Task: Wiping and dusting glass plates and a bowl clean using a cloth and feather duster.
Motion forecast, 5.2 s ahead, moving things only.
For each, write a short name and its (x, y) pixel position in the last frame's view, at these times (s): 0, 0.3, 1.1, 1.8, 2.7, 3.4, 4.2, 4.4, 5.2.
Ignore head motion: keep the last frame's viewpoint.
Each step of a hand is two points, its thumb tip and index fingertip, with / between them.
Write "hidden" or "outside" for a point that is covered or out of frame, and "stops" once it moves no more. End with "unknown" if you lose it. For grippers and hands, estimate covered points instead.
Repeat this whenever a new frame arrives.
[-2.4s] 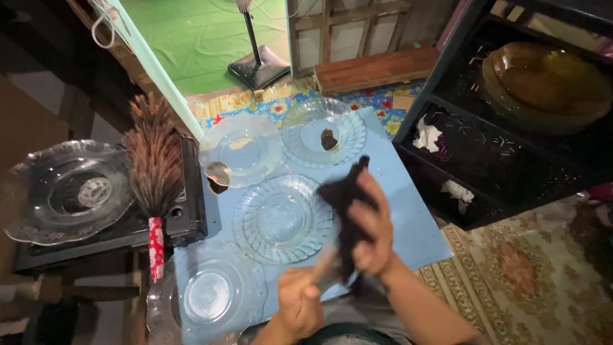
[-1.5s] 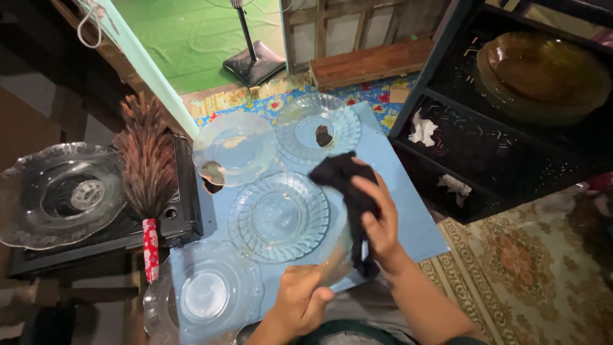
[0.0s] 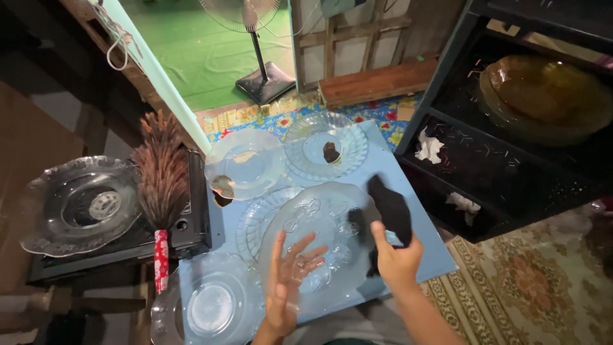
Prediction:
frosted patterned glass plate: (321, 247) (335, 240) (342, 253) (307, 232) (331, 242) (301, 230) (325, 238) (330, 246) (322, 236)
black cloth: (385, 218) (329, 244) (311, 248) (325, 234) (311, 240) (321, 228) (336, 216) (317, 233) (313, 240)
left hand: (279, 286)/(281, 230) (304, 280)/(296, 231) (305, 281)/(305, 249) (274, 271)/(270, 224) (301, 276)/(309, 248) (271, 269)/(265, 225) (308, 266)/(303, 227) (299, 269)/(305, 233) (291, 271)/(287, 230)
right hand: (372, 229)/(377, 222) (316, 283)/(320, 240) (318, 281)/(310, 243) (316, 267)/(305, 232) (309, 266)/(309, 228) (309, 256)/(310, 220) (313, 246)/(330, 202) (310, 260)/(307, 221) (309, 268)/(301, 238)

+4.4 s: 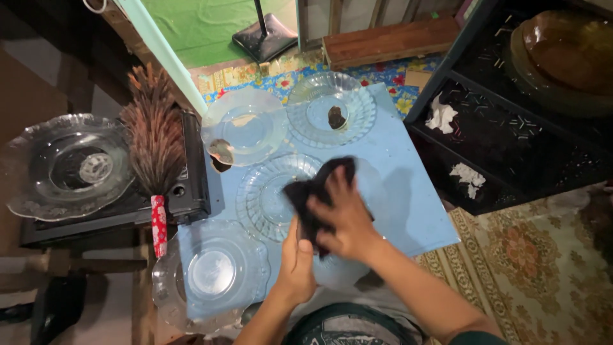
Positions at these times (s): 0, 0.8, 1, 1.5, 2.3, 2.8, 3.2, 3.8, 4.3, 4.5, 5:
frosted patterned glass plate: (337, 218) (330, 208) (326, 196) (307, 200) (330, 198) (316, 205) (314, 211) (329, 213) (312, 207) (298, 202) (350, 262)
black cloth: (322, 203) (317, 210) (345, 176) (317, 198) (346, 169) (313, 208) (308, 211) (339, 178) (318, 211) (320, 223) (422, 249)
left hand: (305, 242)/(310, 203) (297, 244)/(292, 200) (308, 242)/(304, 199) (290, 235)/(279, 194) (320, 240)/(306, 209) (291, 237)/(279, 193) (292, 247)/(276, 199) (312, 249)/(302, 199) (266, 235)/(266, 189) (233, 221)/(251, 183) (307, 295)/(285, 233)
right hand: (313, 230)/(311, 191) (311, 238)/(304, 208) (318, 200)/(330, 166) (314, 225)/(317, 186) (321, 198)/(327, 165) (305, 233)/(322, 185) (302, 242)/(304, 201) (307, 219)/(312, 180) (309, 257)/(305, 199) (340, 244)/(316, 234) (433, 254)/(422, 254)

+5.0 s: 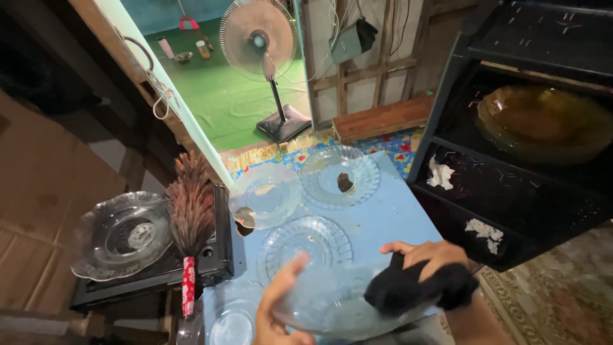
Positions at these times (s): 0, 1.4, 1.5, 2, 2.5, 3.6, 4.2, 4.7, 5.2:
frosted patterned glass plate: (350, 302) (324, 271) (321, 265) (312, 250) (330, 261) hidden (365, 262) (381, 273) (359, 245)
black cloth: (417, 287) (316, 265) (323, 252) (354, 247) (358, 243) (372, 247) (388, 237) (388, 256) (380, 256)
left hand: (310, 335)/(290, 277) (300, 319)/(309, 264) (305, 318)/(321, 276) (263, 284)/(298, 257) (298, 308)/(324, 281) unknown
right hand: (427, 291)/(418, 293) (321, 305)/(311, 280) (327, 292)/(319, 264) (352, 287)/(347, 253) (360, 266)/(355, 228) (371, 286)/(370, 258) (393, 277)/(389, 244) (389, 295)/(391, 256) (411, 261)/(380, 243)

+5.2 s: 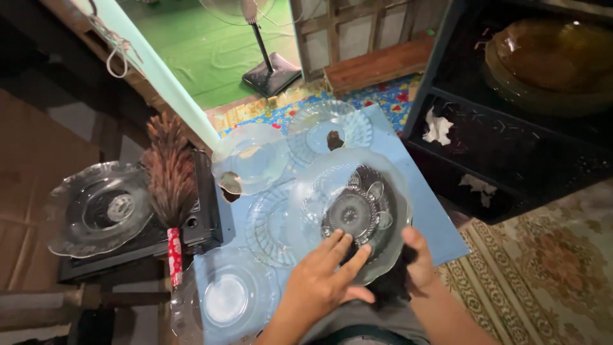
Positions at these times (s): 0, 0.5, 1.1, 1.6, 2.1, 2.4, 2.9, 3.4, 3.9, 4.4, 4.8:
frosted patterned glass plate: (351, 216) (305, 236) (312, 231) (299, 224) (294, 222) (305, 229) (306, 234) (317, 235) (326, 227) (318, 223) (323, 225)
black cloth: (372, 225) (364, 237) (326, 201) (319, 199) (314, 202) (317, 207) (331, 203) (339, 204) (339, 205) (329, 202) (311, 223)
left hand: (373, 299)/(364, 247) (262, 269)/(251, 225) (281, 263)/(285, 216) (267, 262)/(267, 213) (265, 263)/(262, 216) (280, 262)/(277, 218) (288, 257)/(288, 215) (300, 253)/(301, 216) (301, 251)/(301, 217) (294, 257)/(294, 222) (288, 259)/(292, 225)
right hand: (403, 230)/(372, 212) (362, 237)/(361, 210) (312, 229)/(303, 198) (304, 233)/(299, 193) (303, 235)/(296, 198) (308, 238)/(303, 203) (316, 234)/(319, 197) (324, 238)/(324, 201) (323, 237)/(323, 199) (310, 241)/(308, 201) (305, 283)/(293, 226)

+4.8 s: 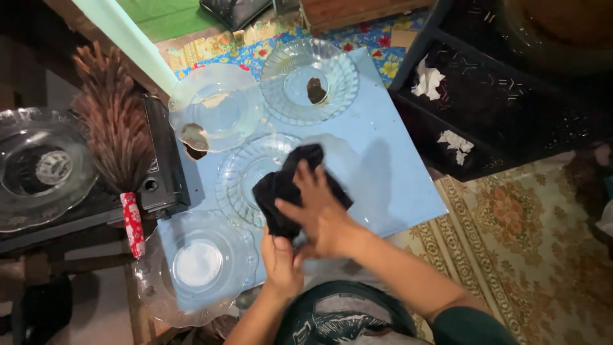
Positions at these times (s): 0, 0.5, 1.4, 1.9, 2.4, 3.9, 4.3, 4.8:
frosted patterned glass plate: (314, 196) (278, 200) (289, 205) (301, 220) (318, 214) (302, 215) (298, 213) (284, 194)
black cloth: (299, 192) (313, 219) (294, 231) (313, 212) (329, 186) (307, 214) (297, 214) (316, 212)
left hand: (276, 239)/(277, 196) (208, 226)/(224, 183) (266, 240)/(277, 222) (288, 279)/(308, 246) (295, 284)/(308, 240) (290, 270)/(303, 250) (292, 272)/(304, 239) (234, 247)/(272, 212)
right hand: (293, 258)/(278, 197) (327, 241)/(306, 235) (308, 296)/(300, 247) (325, 251)/(317, 213) (321, 229)/(318, 188) (329, 242)/(319, 211) (316, 241)/(311, 212) (319, 250)/(312, 217)

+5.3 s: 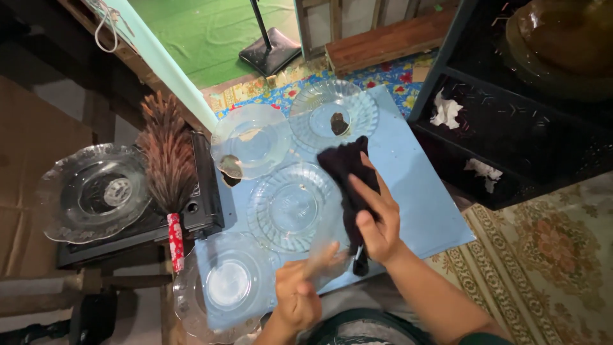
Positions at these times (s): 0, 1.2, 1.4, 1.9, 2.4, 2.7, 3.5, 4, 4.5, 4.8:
frosted patterned glass plate: (337, 220) (304, 210) (319, 214) (325, 230) (306, 213) (323, 223) (329, 231) (323, 229) (303, 207) (316, 215)
black cloth: (352, 194) (347, 203) (325, 227) (326, 228) (345, 217) (325, 224) (324, 230) (324, 227) (332, 226) (332, 227)
left hand: (305, 281)/(323, 261) (263, 251)/(295, 221) (292, 263)/(302, 249) (312, 280)/(313, 275) (259, 253)/(297, 225) (292, 268)/(314, 256) (313, 278)/(325, 264) (309, 273)/(311, 277) (254, 261)/(290, 228) (282, 269)/(305, 244)
right hand: (352, 232)/(341, 197) (346, 238)/(336, 209) (342, 253)/(328, 228) (343, 250)/(335, 230) (350, 249)/(339, 226) (335, 250)/(330, 224) (329, 260)/(327, 224) (335, 256)/(330, 219) (334, 261)/(333, 230) (335, 254)/(335, 214)

